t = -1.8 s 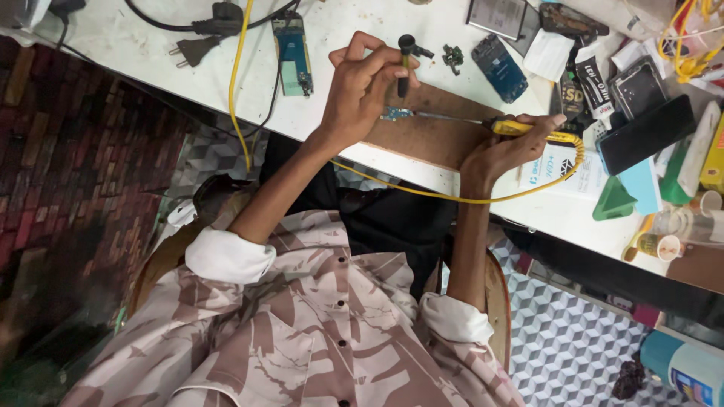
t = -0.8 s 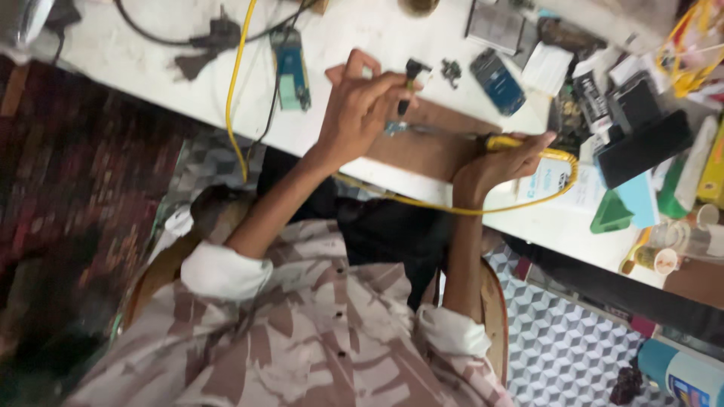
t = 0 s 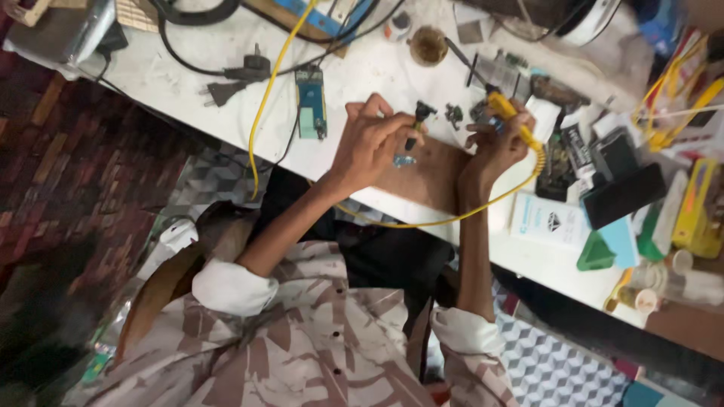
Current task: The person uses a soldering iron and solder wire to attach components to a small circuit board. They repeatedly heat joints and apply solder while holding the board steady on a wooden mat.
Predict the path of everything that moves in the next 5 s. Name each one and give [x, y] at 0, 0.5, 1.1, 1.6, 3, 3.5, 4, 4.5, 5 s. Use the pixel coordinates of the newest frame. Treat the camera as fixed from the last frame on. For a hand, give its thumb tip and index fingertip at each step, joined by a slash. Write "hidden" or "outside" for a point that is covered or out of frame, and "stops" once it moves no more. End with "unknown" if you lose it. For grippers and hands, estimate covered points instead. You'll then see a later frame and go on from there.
yellow soldering iron: [498, 103] [481, 97] [471, 101] [516, 181] [486, 185] [488, 184] [537, 192] [590, 233] [574, 239]
black and green screwdriver: [415, 128] [420, 133] [415, 136] [414, 129] [414, 127] [415, 126] [411, 121] [410, 122] [394, 117]
left hand: [403, 135]/[417, 130] [405, 137]/[425, 133] [403, 140]/[421, 133] [400, 132]/[416, 125] [404, 128]/[423, 125] [407, 130]/[422, 123] [407, 122]/[417, 119] [405, 122]/[418, 119] [391, 114]/[402, 113]
right hand: [528, 130]/[510, 114] [484, 108]/[477, 91] [483, 113]/[472, 99] [547, 172]/[524, 176] [529, 184]/[500, 188] [531, 181]/[500, 185] [558, 222]/[529, 197] [576, 262]/[589, 232] [599, 286]/[586, 254]

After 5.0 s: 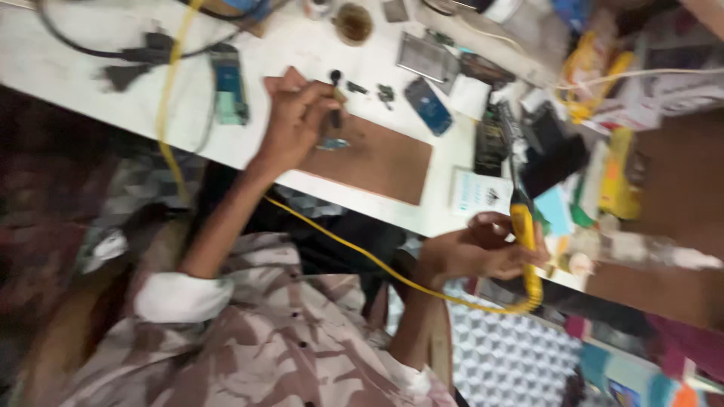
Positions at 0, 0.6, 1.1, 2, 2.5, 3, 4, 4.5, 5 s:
yellow soldering iron: [521, 216] [451, 186] [491, 188] [458, 143] [445, 170] [438, 169] [423, 154] [414, 145] [411, 146]
black and green screwdriver: [336, 98] [349, 103] [354, 107] stops
left hand: [332, 96]/[344, 94] [343, 104]/[356, 102] [349, 104]/[361, 104] [345, 111]/[357, 106] [342, 111]/[357, 105] [344, 113]/[360, 107] [347, 113]/[359, 108] [339, 109]/[356, 101] [341, 113]/[359, 104]
right hand: [545, 262]/[533, 231] [501, 195]/[476, 191] [521, 224]/[503, 199] [491, 175]/[475, 159] [486, 167]/[465, 167] [481, 164]/[458, 165] [456, 137]/[440, 151] [431, 138]/[436, 130] [429, 141]/[443, 148]

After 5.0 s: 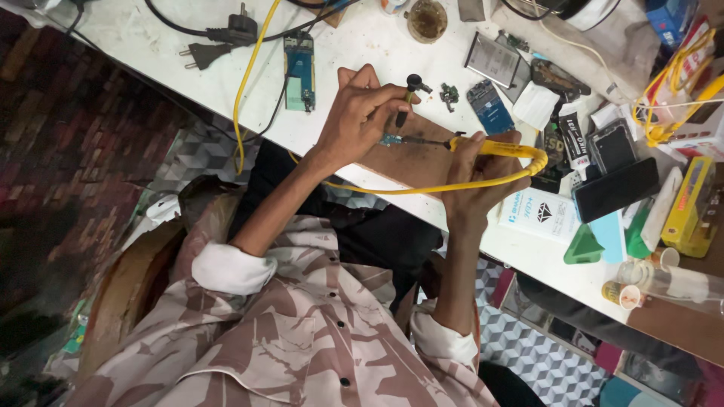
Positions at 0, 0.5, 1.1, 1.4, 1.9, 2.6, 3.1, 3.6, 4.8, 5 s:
yellow soldering iron: [460, 144] [457, 165] [460, 156] [450, 172] [487, 113] [457, 61] [469, 71] [521, 175] [487, 153] [487, 154]
black and green screwdriver: [407, 101] [393, 114] [401, 97] [394, 114] [408, 107] [418, 104] [416, 105] [403, 94] [415, 102] [417, 103]
left hand: [394, 105]/[414, 97] [392, 106]/[403, 100] [390, 97]/[402, 93] [389, 105]/[403, 102] [399, 106]/[412, 101] [409, 106]/[417, 97] [401, 107]/[412, 103] [395, 91]/[404, 85] [401, 105]/[420, 96] [402, 105]/[422, 98]
right hand: [480, 140]/[494, 148] [474, 148]/[475, 157] [470, 167]/[467, 182] [482, 155]/[478, 170] [487, 126]/[494, 115] [460, 98]/[461, 63] [475, 105]/[478, 83] [555, 185]/[531, 179] [527, 149]/[501, 155] [525, 150]/[500, 156]

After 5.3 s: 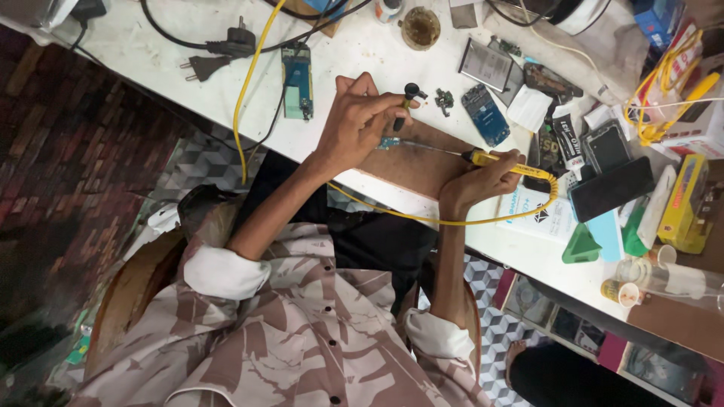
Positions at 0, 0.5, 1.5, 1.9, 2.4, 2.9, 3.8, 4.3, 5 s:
yellow soldering iron: [482, 158] [477, 159] [503, 83] [462, 78] [461, 71] [511, 153] [489, 167] [483, 165] [479, 170]
left hand: [393, 106]/[414, 99] [397, 107]/[414, 101] [401, 116]/[414, 110] [403, 119]/[412, 116] [405, 117]/[416, 113] [405, 110]/[417, 108] [410, 105]/[423, 101] [412, 106]/[424, 101] [406, 112]/[414, 115]
right hand: [519, 156]/[495, 160] [520, 147]/[489, 157] [510, 100]/[508, 95] [460, 85]/[467, 78] [463, 82]/[468, 75] [536, 152]/[525, 147] [528, 163]/[508, 163] [523, 159]/[504, 163] [523, 173]/[501, 171]

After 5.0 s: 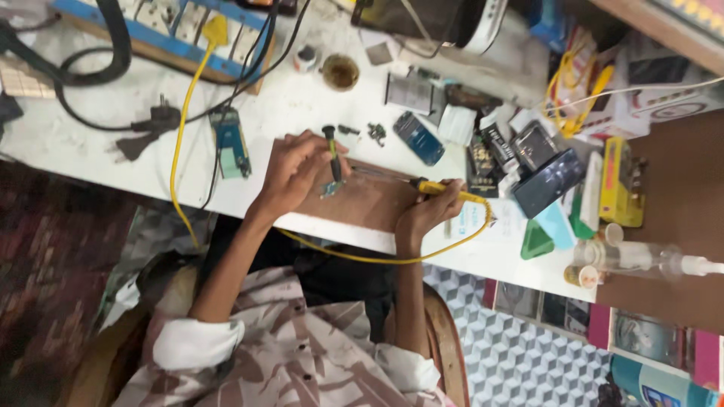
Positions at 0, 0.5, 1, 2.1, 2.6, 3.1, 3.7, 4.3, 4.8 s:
yellow soldering iron: [429, 187] [439, 183] [438, 182] hidden hidden [477, 181] [455, 184] [441, 173] [434, 171]
black and green screwdriver: [333, 153] [335, 144] [330, 137] [337, 144] [340, 149] [345, 151] [321, 135] [341, 151] [335, 143]
left hand: [334, 150]/[345, 150] [332, 149]/[344, 142] [318, 134]/[332, 133] [333, 143]/[347, 141] [341, 147]/[352, 145] [341, 150]/[350, 148] [323, 125]/[334, 122] [339, 150]/[348, 147] [328, 143]/[339, 142]
right hand: [469, 183]/[450, 184] [465, 179]/[446, 183] [459, 185]/[442, 185] [617, 325]/[639, 384] [593, 344]/outside [508, 214]/[496, 192] [486, 193]/[475, 181] [479, 188]/[466, 179] [682, 216]/[667, 218]

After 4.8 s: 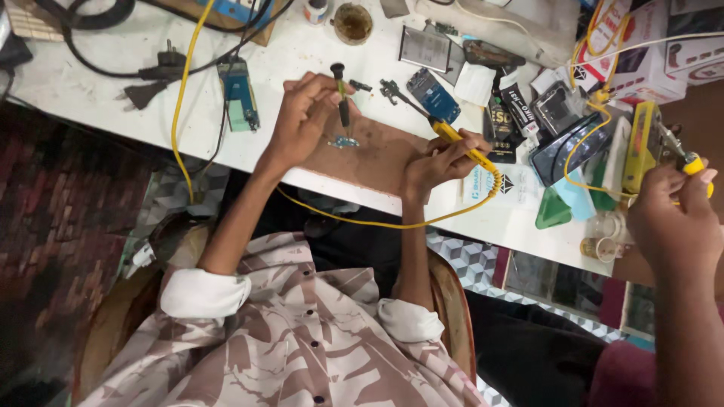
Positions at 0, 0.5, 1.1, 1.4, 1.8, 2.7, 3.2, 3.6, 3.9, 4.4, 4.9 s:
yellow soldering iron: [445, 131] [426, 133] [413, 139] [419, 136] [417, 144] [436, 153] [435, 155] [435, 156] [437, 161] [453, 152] [514, 190]
black and green screwdriver: [342, 94] [333, 87] [327, 125] [308, 98] [310, 75] [334, 93] [345, 100] [347, 106] [338, 105] stops
left hand: [335, 93]/[346, 93] [335, 85]/[348, 83] [326, 133]/[350, 115] [309, 101]/[316, 82] [310, 72]/[319, 74] [334, 94]/[344, 98] [343, 98]/[355, 103] [345, 106]/[357, 108] [339, 103]/[351, 108] [342, 104]/[350, 104] [336, 104]/[347, 100]
right hand: [707, 170]/[691, 172] [695, 186]/[692, 177] [652, 200]/[655, 193] [640, 199]/[641, 193] [485, 135]/[480, 136] [483, 148]/[459, 154] [481, 147]/[460, 156] [481, 149]/[460, 156] [487, 153]/[461, 156] [494, 160]/[470, 157] [484, 219]/[505, 198]

